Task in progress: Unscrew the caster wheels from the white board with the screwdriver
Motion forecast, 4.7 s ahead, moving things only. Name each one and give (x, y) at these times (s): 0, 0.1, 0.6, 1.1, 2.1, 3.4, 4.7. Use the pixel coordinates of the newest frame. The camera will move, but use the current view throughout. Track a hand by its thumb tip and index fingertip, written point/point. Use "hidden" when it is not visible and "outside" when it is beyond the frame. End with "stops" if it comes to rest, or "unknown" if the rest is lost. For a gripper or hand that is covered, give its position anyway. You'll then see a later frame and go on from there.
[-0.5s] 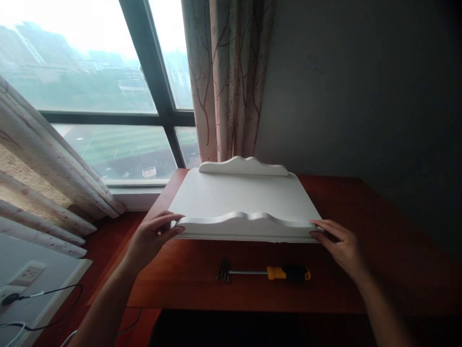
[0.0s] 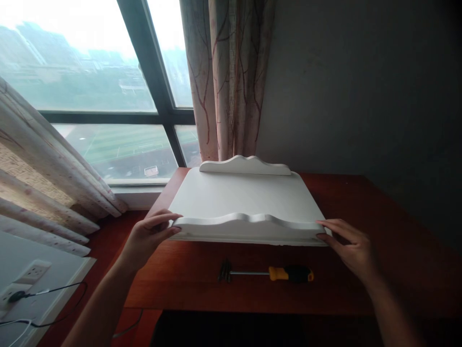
white scalloped wooden rail: (248, 227) (250, 220) (243, 213) (244, 205) (244, 213) stops
white scalloped wooden rail: (245, 166) (245, 166) (245, 166) (245, 166) (245, 166) (245, 165) (246, 180)
left hand: (181, 227)/(182, 217) (179, 226)/(178, 216) (174, 217)/(174, 207) (186, 208)/(187, 201) (192, 172)/(190, 164) (206, 168)/(205, 164) (203, 181)/(205, 174)
right hand: (320, 234)/(317, 224) (323, 230)/(320, 220) (311, 220)/(307, 211) (306, 208)/(299, 202) (297, 176)/(296, 175) (284, 172)/(285, 167) (294, 187)/(290, 181)

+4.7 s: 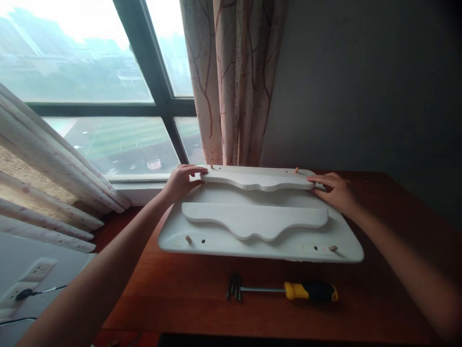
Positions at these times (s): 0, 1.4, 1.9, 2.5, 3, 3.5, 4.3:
white scalloped wooden rail: (255, 219) (233, 203) (210, 193) stops
white scalloped wooden rail: (256, 180) (240, 176) (219, 168) stops
white board with dowels: (258, 201) (237, 196) (214, 185) stops
yellow and black screwdriver: (291, 291) (291, 291) (291, 291) (291, 291) (292, 292) (293, 293) (250, 266)
left hand: (207, 181)/(208, 173) (158, 201)/(160, 193) (136, 194)/(139, 189) (138, 240)/(133, 233) (234, 305)/(242, 285) (233, 298)/(242, 285) (201, 267)/(210, 256)
right hand: (311, 188)/(306, 181) (313, 213)/(306, 201) (283, 199)/(277, 191) (303, 238)/(296, 224) (304, 296)/(295, 278) (306, 298)/(296, 290) (258, 269)/(251, 263)

